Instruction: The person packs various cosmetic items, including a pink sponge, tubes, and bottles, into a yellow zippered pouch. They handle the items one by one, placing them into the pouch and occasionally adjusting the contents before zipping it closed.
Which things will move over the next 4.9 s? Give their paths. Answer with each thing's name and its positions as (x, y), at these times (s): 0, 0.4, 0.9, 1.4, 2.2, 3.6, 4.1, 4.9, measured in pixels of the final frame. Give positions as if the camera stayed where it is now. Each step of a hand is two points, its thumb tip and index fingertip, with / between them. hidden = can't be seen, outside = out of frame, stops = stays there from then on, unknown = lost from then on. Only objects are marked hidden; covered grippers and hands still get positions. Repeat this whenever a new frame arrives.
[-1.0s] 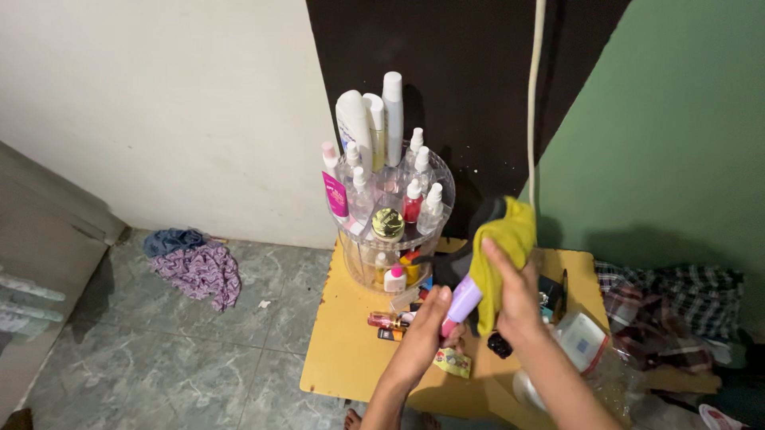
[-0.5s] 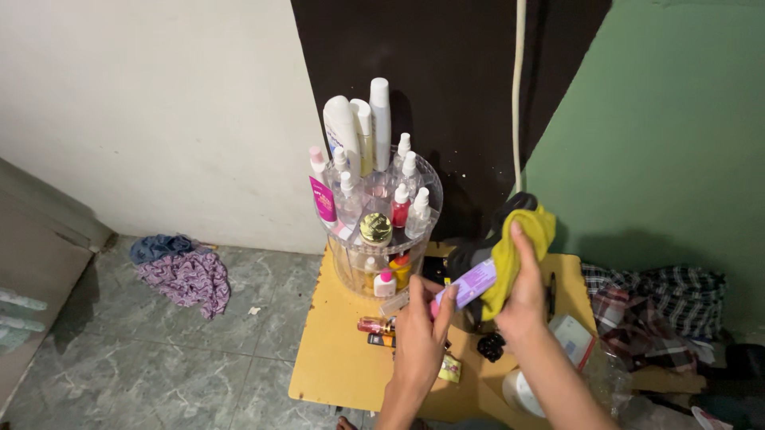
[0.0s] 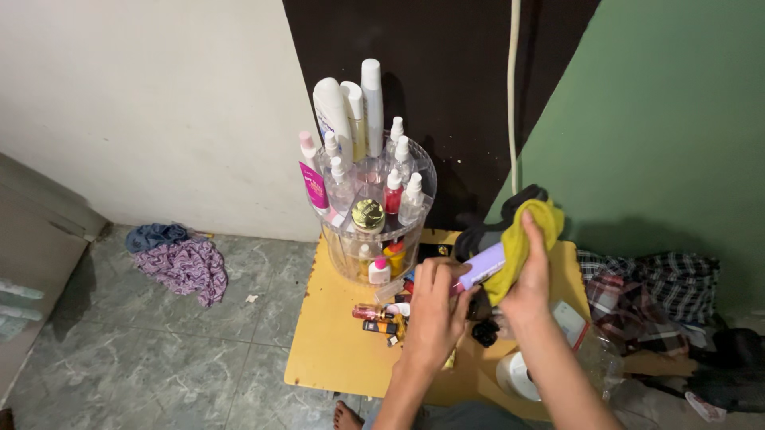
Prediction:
lavender tube with pink cap: (483, 266) (508, 257) (495, 276) (490, 290) (478, 255) (408, 174) (418, 190) (427, 183)
yellow and gray cloth: (520, 239) (537, 238) (520, 253) (512, 266) (497, 240) (552, 252) (552, 261) (548, 267)
left hand: (476, 288)/(463, 264) (390, 242)/(347, 253) (367, 218)/(322, 222) (323, 209)/(297, 210) (471, 288)/(450, 291) (429, 196)/(409, 167) (433, 202)/(415, 175) (435, 195)/(416, 160)
right hand: (530, 216)/(514, 219) (551, 215)/(540, 211) (531, 233)/(523, 232) (521, 245)/(506, 244) (530, 236)/(499, 232) (568, 233)/(557, 222) (563, 244)/(552, 238) (557, 250)/(551, 241)

